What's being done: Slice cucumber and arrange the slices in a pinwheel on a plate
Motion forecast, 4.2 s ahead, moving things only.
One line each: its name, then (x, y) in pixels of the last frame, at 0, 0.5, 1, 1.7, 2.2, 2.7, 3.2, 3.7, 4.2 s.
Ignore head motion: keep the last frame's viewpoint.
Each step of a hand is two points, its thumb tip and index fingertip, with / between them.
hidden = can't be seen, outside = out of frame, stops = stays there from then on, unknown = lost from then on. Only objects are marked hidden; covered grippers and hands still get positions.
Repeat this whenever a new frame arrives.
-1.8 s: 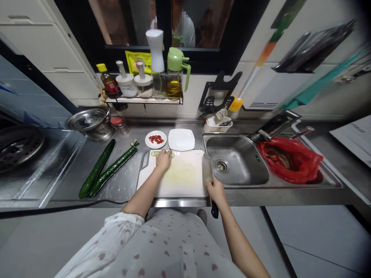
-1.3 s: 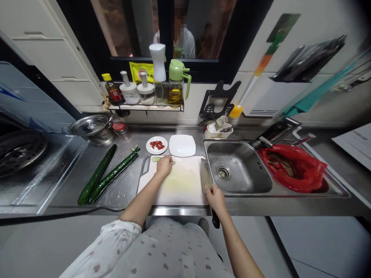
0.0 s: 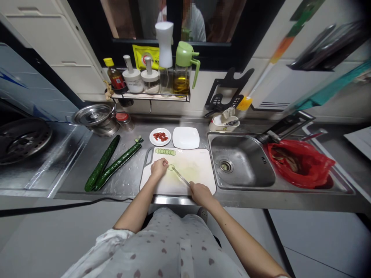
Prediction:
cleaver with black handle: (184, 179) (183, 178) (182, 176) (185, 179) (183, 178) (183, 175) (188, 180) (194, 173) (194, 172)
right hand: (192, 189)/(191, 188) (192, 186)/(190, 185) (192, 185)/(189, 184) (194, 188)/(192, 188) (192, 185)/(189, 184) (193, 182)/(190, 181) (197, 189)/(196, 189) (199, 182)/(199, 183) (199, 180)/(199, 182)

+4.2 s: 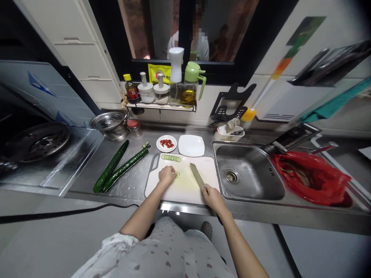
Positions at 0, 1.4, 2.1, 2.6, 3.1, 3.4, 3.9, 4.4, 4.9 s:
cleaver with black handle: (199, 179) (199, 178) (198, 178) (199, 178) (197, 178) (196, 178) (188, 184) stops
round cucumber slice: (177, 175) (163, 163) stops
round cucumber slice: (179, 160) (179, 160) (179, 160) (179, 160) (175, 170) (175, 174) stops
left hand: (175, 173)/(174, 172) (161, 162)/(161, 163) (178, 159)/(178, 156) (177, 160)/(178, 157) (173, 169)/(174, 167) (171, 172)/(173, 171) stops
right hand: (203, 188)/(204, 190) (203, 187)/(203, 189) (203, 187)/(203, 188) (203, 187)/(203, 189) (202, 187)/(203, 188) (201, 186)/(202, 188) (195, 192)/(196, 194) stops

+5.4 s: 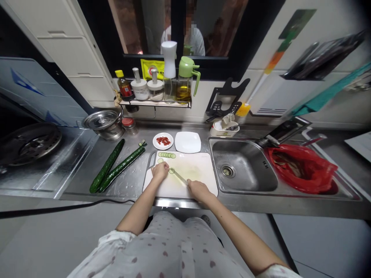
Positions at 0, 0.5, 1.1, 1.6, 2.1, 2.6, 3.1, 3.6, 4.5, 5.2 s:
cleaver with black handle: (183, 178) (182, 178) (183, 180) (182, 177) (183, 178) (187, 182) (195, 173) stops
round cucumber slice: (172, 171) (172, 171) (172, 171) (172, 171) (172, 171) (172, 171) (173, 172) (161, 163) stops
left hand: (168, 168)/(168, 167) (168, 168)/(168, 168) (168, 168)/(168, 168) (168, 168)/(168, 168) (169, 168)/(168, 167) (169, 167)/(169, 169) (171, 170)/(171, 170) (160, 162)/(160, 162) (159, 161)/(159, 161) (173, 157)/(173, 154)
right hand: (191, 186)/(189, 185) (192, 186)/(188, 185) (193, 188)/(190, 187) (193, 183)/(189, 182) (194, 184)/(190, 183) (195, 189)/(196, 190) (200, 183)/(200, 182) stops

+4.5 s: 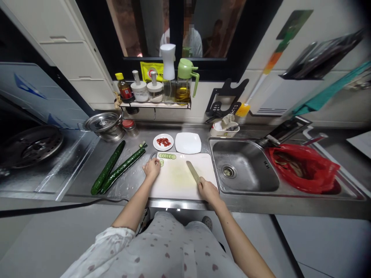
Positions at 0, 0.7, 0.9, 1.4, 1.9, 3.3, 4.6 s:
cleaver with black handle: (194, 174) (194, 173) (194, 173) (194, 174) (191, 178) (185, 183) (184, 181)
round cucumber slice: (174, 157) (174, 156) (175, 157) (177, 169) (175, 173) stops
left hand: (159, 162)/(160, 162) (174, 158)/(173, 155) (173, 157)/(174, 155) (174, 168)/(175, 166) (171, 171)/(172, 170) stops
right hand: (200, 183)/(200, 182) (200, 184)/(199, 183) (200, 183)/(199, 183) (201, 184)/(199, 183) (198, 187)/(197, 187) (195, 193)/(192, 191) (193, 190)/(190, 189)

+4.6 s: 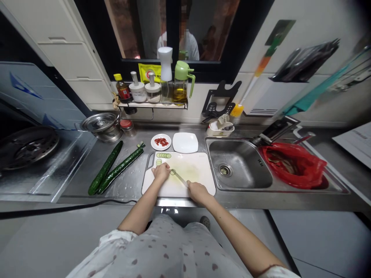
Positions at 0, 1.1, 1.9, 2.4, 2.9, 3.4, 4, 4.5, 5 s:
cleaver with black handle: (182, 179) (187, 180) (193, 172) stops
round cucumber slice: (173, 172) (172, 172) (165, 169) (159, 165) hidden hidden hidden (159, 164) (159, 164)
round cucumber slice: (169, 156) (169, 156) (169, 156) (169, 156) (169, 156) (169, 155) (174, 162) (174, 170) (173, 170)
left hand: (170, 170)/(169, 168) (169, 169)/(169, 169) (164, 168)/(163, 168) (158, 165)/(156, 164) (160, 162)/(160, 159) (168, 156)/(168, 154) (170, 162)/(171, 161) (170, 168)/(172, 168) (170, 168)/(171, 169)
right hand: (191, 188)/(188, 187) (197, 188)/(196, 187) (198, 180)/(199, 180) stops

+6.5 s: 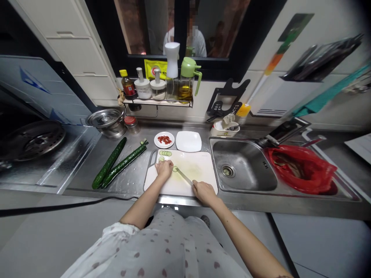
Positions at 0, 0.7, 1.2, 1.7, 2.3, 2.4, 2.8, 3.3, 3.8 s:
cleaver with black handle: (186, 178) (185, 177) (184, 177) (183, 175) (184, 174) (184, 174) (191, 181) (198, 172) (193, 172)
round cucumber slice: (175, 169) (175, 169) (174, 169) (175, 169) (175, 170) (175, 169) (176, 169) (176, 170) (168, 171)
left hand: (171, 165)/(173, 167) (172, 165)/(173, 167) (171, 166)/(173, 167) (171, 166)/(173, 167) (171, 166)/(173, 167) (171, 166)/(173, 167) (173, 167)/(174, 166) (175, 168)/(174, 168) (166, 170)/(165, 169)
right hand: (194, 186)/(194, 186) (192, 185)/(191, 184) (192, 185)/(191, 184) (193, 183)/(191, 182) (195, 180)/(192, 180) (196, 181)/(193, 181) (200, 188)/(200, 188) (202, 180)/(203, 181) (198, 179)/(198, 179)

